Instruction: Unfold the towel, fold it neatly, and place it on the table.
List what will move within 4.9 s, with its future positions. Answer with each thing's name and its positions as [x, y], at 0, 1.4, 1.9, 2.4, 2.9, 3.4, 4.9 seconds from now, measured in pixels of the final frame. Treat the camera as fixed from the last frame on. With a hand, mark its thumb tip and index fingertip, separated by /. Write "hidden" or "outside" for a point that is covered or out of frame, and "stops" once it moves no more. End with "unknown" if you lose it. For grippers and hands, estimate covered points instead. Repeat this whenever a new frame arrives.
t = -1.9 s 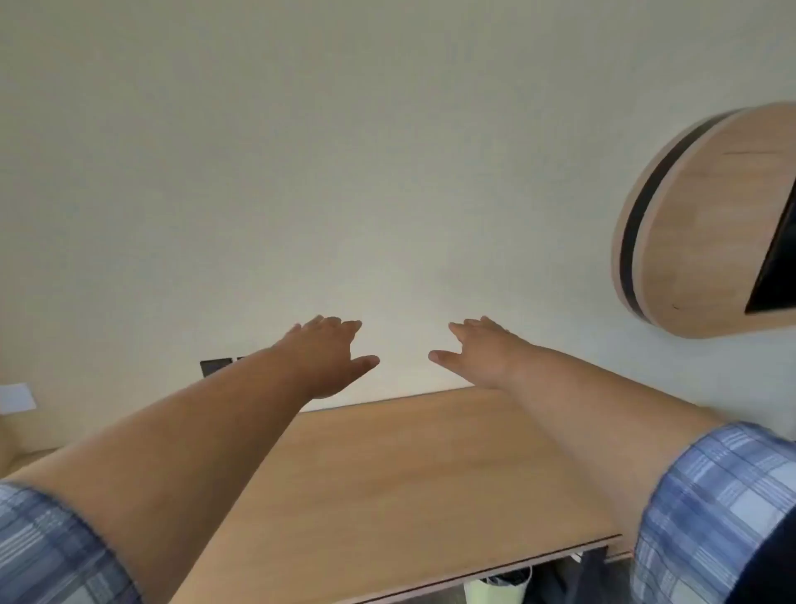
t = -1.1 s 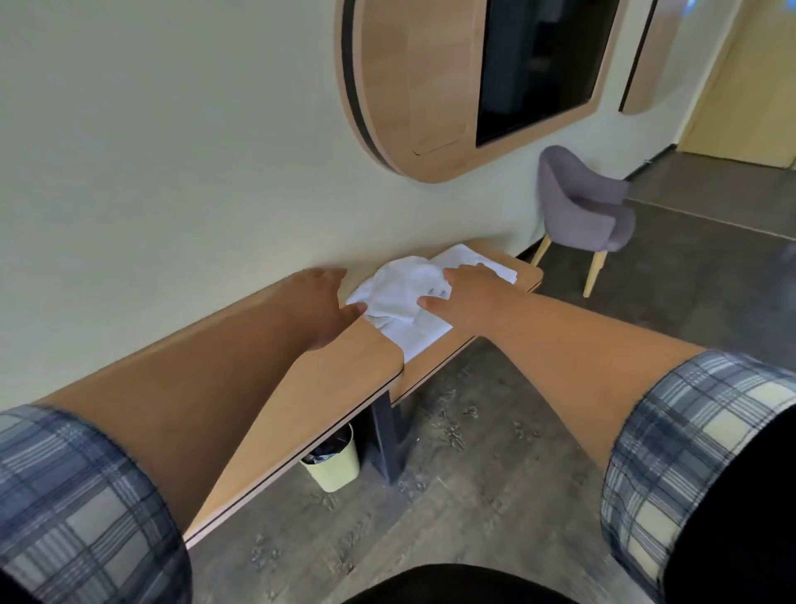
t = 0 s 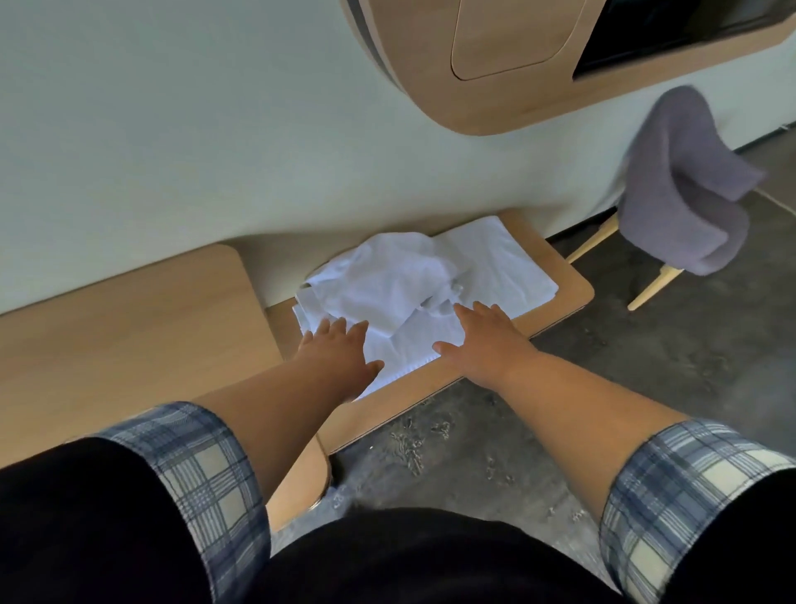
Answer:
white hand towel: [388, 279] [391, 264] [373, 237] [216, 210] outside outside outside
left hand: [381, 360]/[361, 315] [377, 282]/[379, 272] [374, 233]/[345, 247] [223, 214]/[159, 214] outside outside outside
right hand: [435, 340]/[458, 299] [406, 285]/[415, 278] [379, 271]/[379, 246] [245, 280]/[230, 202] outside outside outside

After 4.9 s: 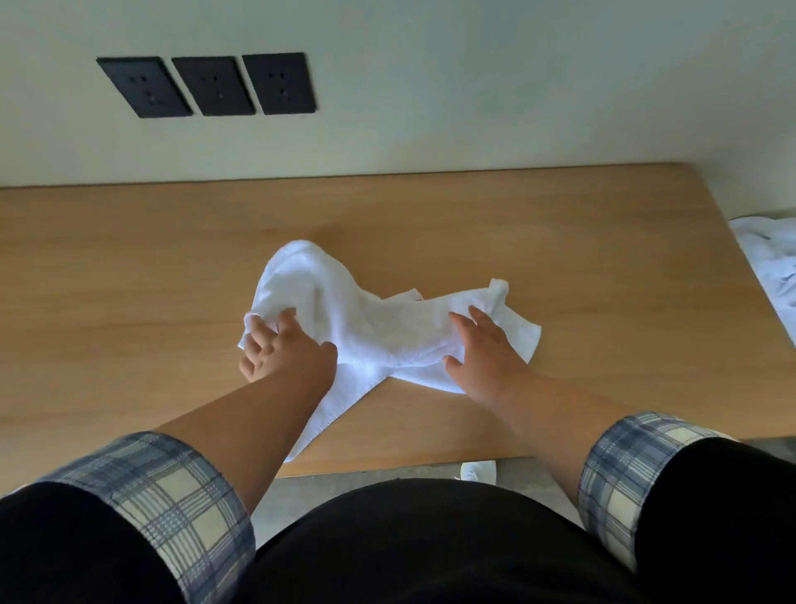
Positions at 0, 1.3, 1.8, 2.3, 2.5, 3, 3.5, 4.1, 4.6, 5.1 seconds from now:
white hand towel: [371, 334] [467, 290] [447, 273] [409, 298] [394, 294] [377, 275] [341, 282] [332, 291] [318, 304] [317, 303]
left hand: [319, 347]/[287, 311] [449, 238]/[464, 224] [464, 291]/[461, 283] [354, 385]/[356, 340] [333, 413]/[347, 348] [279, 268]/[299, 267] [179, 242]/[220, 258] [157, 324]/[158, 323] [204, 308]/[213, 274] [266, 268]/[254, 234]
right hand: [447, 355]/[453, 311] [554, 308]/[546, 315] [534, 305]/[538, 293] [394, 360]/[399, 368] [374, 334]/[370, 348] [280, 238]/[285, 253] [260, 331]/[267, 336] [321, 359]/[299, 338] [330, 376]/[329, 382] [327, 406]/[317, 391]

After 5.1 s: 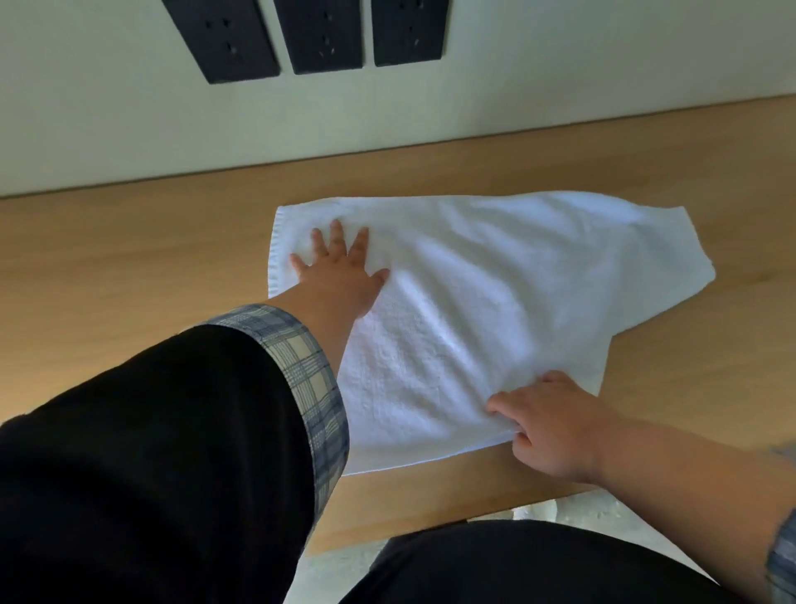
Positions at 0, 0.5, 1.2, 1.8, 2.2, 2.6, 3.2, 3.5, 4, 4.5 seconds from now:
white hand towel: [466, 305] [460, 302] [472, 295] [541, 274] [559, 272] [575, 281] [558, 295] [562, 291] [550, 289] [565, 282]
left hand: [385, 266]/[359, 225] [491, 374]/[495, 323] [666, 355]/[674, 324] [657, 269]/[647, 279] [664, 234]/[657, 237] [696, 244]/[691, 239] [710, 315]/[695, 284] [724, 281]/[708, 246] [717, 286]/[699, 230] [751, 305]/[720, 246]
right hand: [515, 429]/[485, 409] [533, 399]/[515, 354] [708, 269]/[717, 270] [714, 216]/[706, 223] [687, 257]/[669, 253] [715, 262]/[693, 275] [735, 190]/[698, 220] [703, 178]/[698, 200] [688, 182]/[670, 189] [726, 255]/[740, 210]

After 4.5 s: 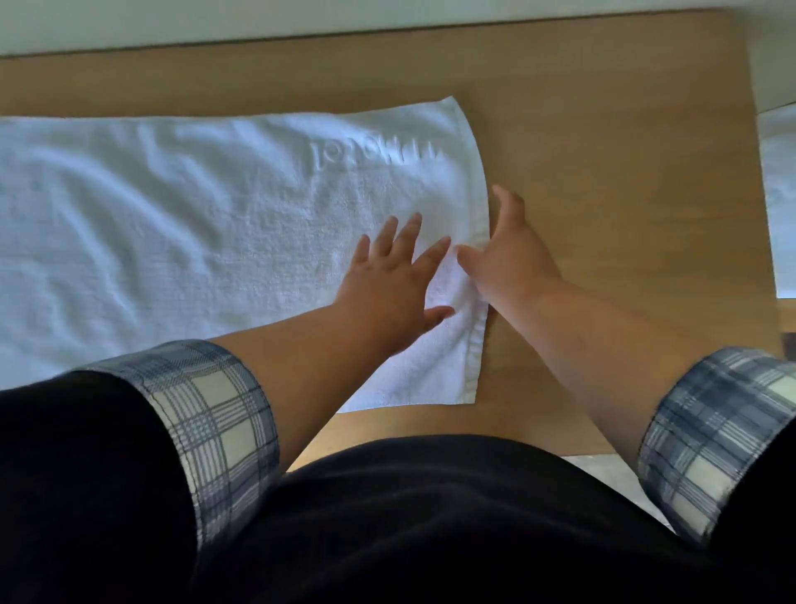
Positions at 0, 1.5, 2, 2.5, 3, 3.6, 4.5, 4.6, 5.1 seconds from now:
white hand towel: [218, 255] [221, 263] [221, 263] [221, 263] [221, 263] [221, 263] [190, 263] [185, 263] [145, 289]
left hand: [455, 308]/[444, 229] [236, 315]/[221, 258] [80, 349]/[61, 295] [6, 392]/outside [204, 366]/[236, 331] [452, 348]/[457, 325] [352, 331]/[401, 291] [327, 322]/[351, 272] [53, 370]/[55, 294]
right hand: [459, 241]/[499, 182] [258, 300]/[283, 247] [114, 362]/[144, 295] [113, 410]/[128, 335] [282, 396]/[328, 339] [483, 291]/[506, 269] [421, 180]/[433, 116] [381, 172]/[394, 94] [45, 143]/[53, 32]

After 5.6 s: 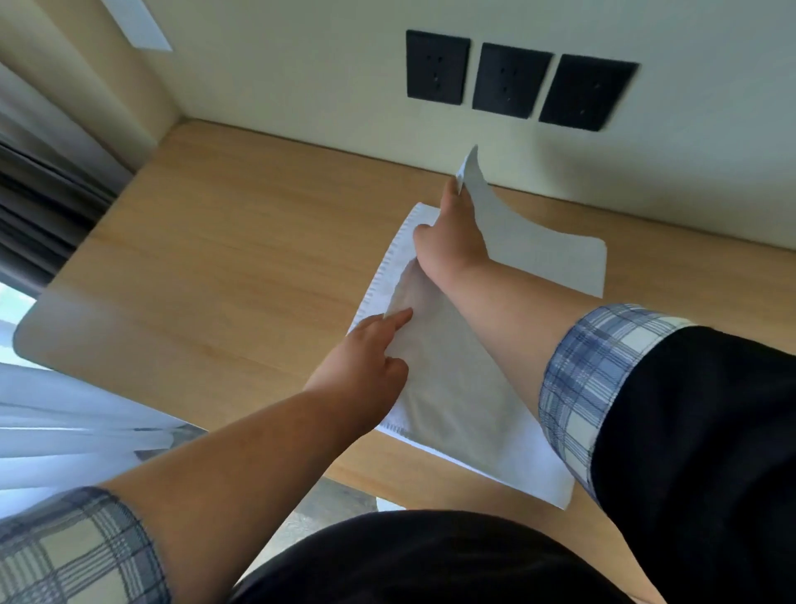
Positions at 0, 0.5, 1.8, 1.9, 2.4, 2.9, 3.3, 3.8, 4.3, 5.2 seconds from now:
white hand towel: [491, 342] [469, 340] [469, 346] [469, 347] [456, 340] [456, 340] [456, 340] [456, 340] [456, 340] [543, 319]
left hand: [388, 358]/[407, 305] [325, 380]/[347, 337] [421, 357]/[408, 308] [393, 322]/[374, 280] [438, 329]/[427, 288] [437, 329]/[427, 287] [394, 283]/[375, 249] [458, 431]/[447, 379] [449, 464]/[421, 412] [410, 390]/[443, 356]
right hand: [430, 222]/[459, 172] [381, 273]/[392, 220] [467, 379]/[482, 335] [468, 379]/[482, 335] [481, 357]/[493, 318] [485, 273]/[502, 239] [498, 287]/[517, 254] [532, 402]/[545, 352] [566, 454]/[572, 389] [657, 454]/[650, 410]

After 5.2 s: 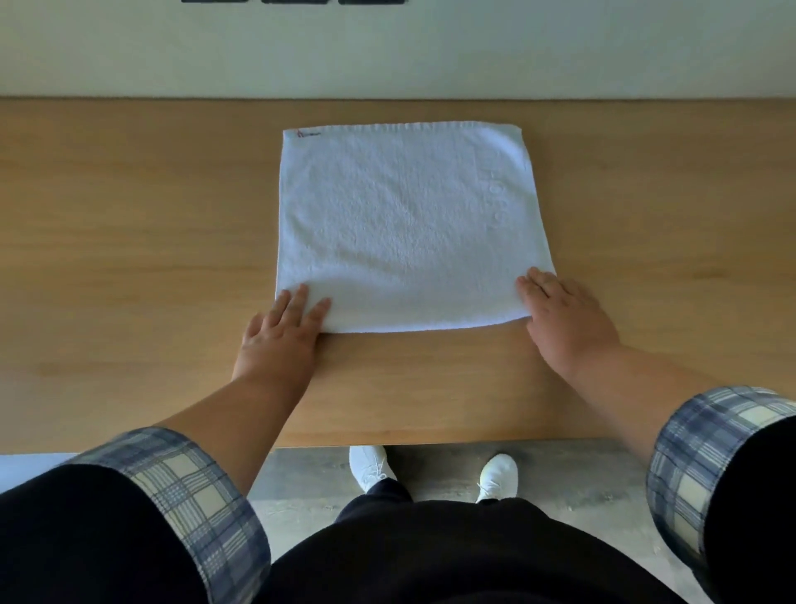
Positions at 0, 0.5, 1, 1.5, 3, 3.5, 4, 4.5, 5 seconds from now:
white hand towel: [410, 224] [404, 230] [411, 200] [415, 190] [409, 189] [409, 189] [409, 189] [409, 183] [378, 161]
left hand: [296, 334]/[320, 290] [254, 276]/[256, 274] [259, 141]/[255, 155] [291, 121]/[281, 134] [348, 172]/[331, 139] [358, 220]/[343, 176] [344, 262]/[343, 204] [343, 230]/[343, 184] [257, 178]/[297, 137]
right hand: [535, 314]/[523, 279] [570, 295]/[581, 307] [570, 182]/[567, 190] [536, 132]/[539, 133] [459, 166]/[474, 133] [480, 192]/[500, 161] [478, 249]/[494, 194] [491, 234]/[485, 193] [468, 193]/[445, 165]

